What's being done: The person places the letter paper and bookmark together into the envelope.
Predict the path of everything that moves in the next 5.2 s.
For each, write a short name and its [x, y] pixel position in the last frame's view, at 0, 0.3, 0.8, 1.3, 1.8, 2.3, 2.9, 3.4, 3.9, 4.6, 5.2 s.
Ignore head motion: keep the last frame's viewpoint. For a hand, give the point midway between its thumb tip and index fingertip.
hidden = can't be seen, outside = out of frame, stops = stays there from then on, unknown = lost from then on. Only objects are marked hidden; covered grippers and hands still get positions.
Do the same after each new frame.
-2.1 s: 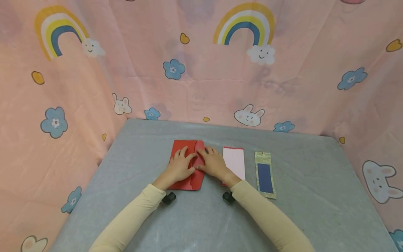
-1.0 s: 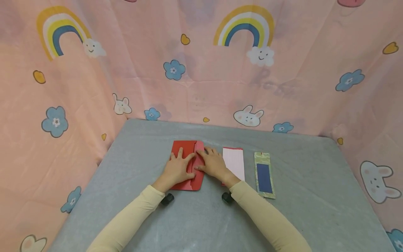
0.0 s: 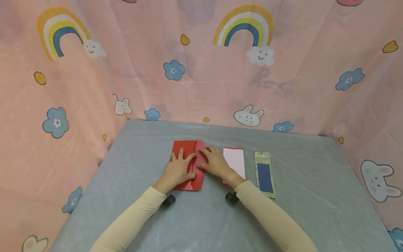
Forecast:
right hand: [204, 156] [208, 153] [219, 152] [237, 152] [245, 157] [244, 160] [244, 161] [244, 162] [243, 161] [244, 160] [240, 157]

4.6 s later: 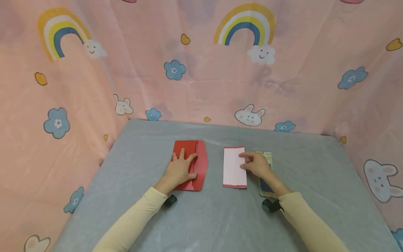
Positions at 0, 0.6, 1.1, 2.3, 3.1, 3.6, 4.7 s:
folded white letter paper with red edges: [235, 167] [229, 164] [221, 162] [208, 161] [204, 162] [204, 163] [201, 163]
right hand: [246, 160] [241, 157] [231, 155] [218, 154] [215, 155] [214, 156] [210, 156]

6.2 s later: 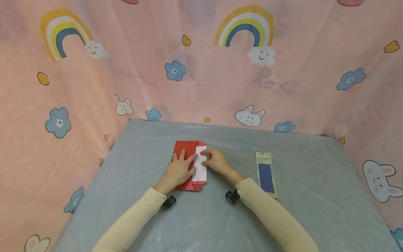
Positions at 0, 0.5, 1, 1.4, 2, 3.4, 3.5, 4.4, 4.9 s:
right hand: [207, 158] [207, 158] [207, 155] [212, 150] [213, 152] [211, 158] stops

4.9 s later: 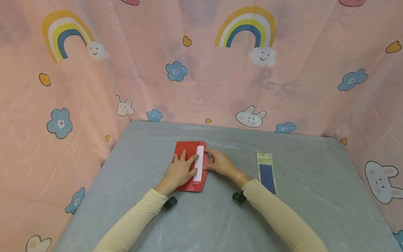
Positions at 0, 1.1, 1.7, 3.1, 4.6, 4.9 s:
right hand: [209, 158] [207, 157] [207, 156] [203, 156] [207, 153] [216, 153]

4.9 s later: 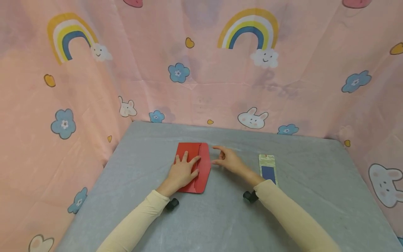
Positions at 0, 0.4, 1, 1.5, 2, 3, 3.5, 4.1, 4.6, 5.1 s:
green and blue bookmark: [269, 175] [269, 175] [269, 175] [270, 178] [270, 178] [271, 177] [270, 174] [260, 169] [254, 167] [245, 168]
right hand: [218, 154] [242, 155] [268, 161] [270, 164] [270, 164] [270, 164] [271, 161] [264, 159] [258, 158] [249, 159]

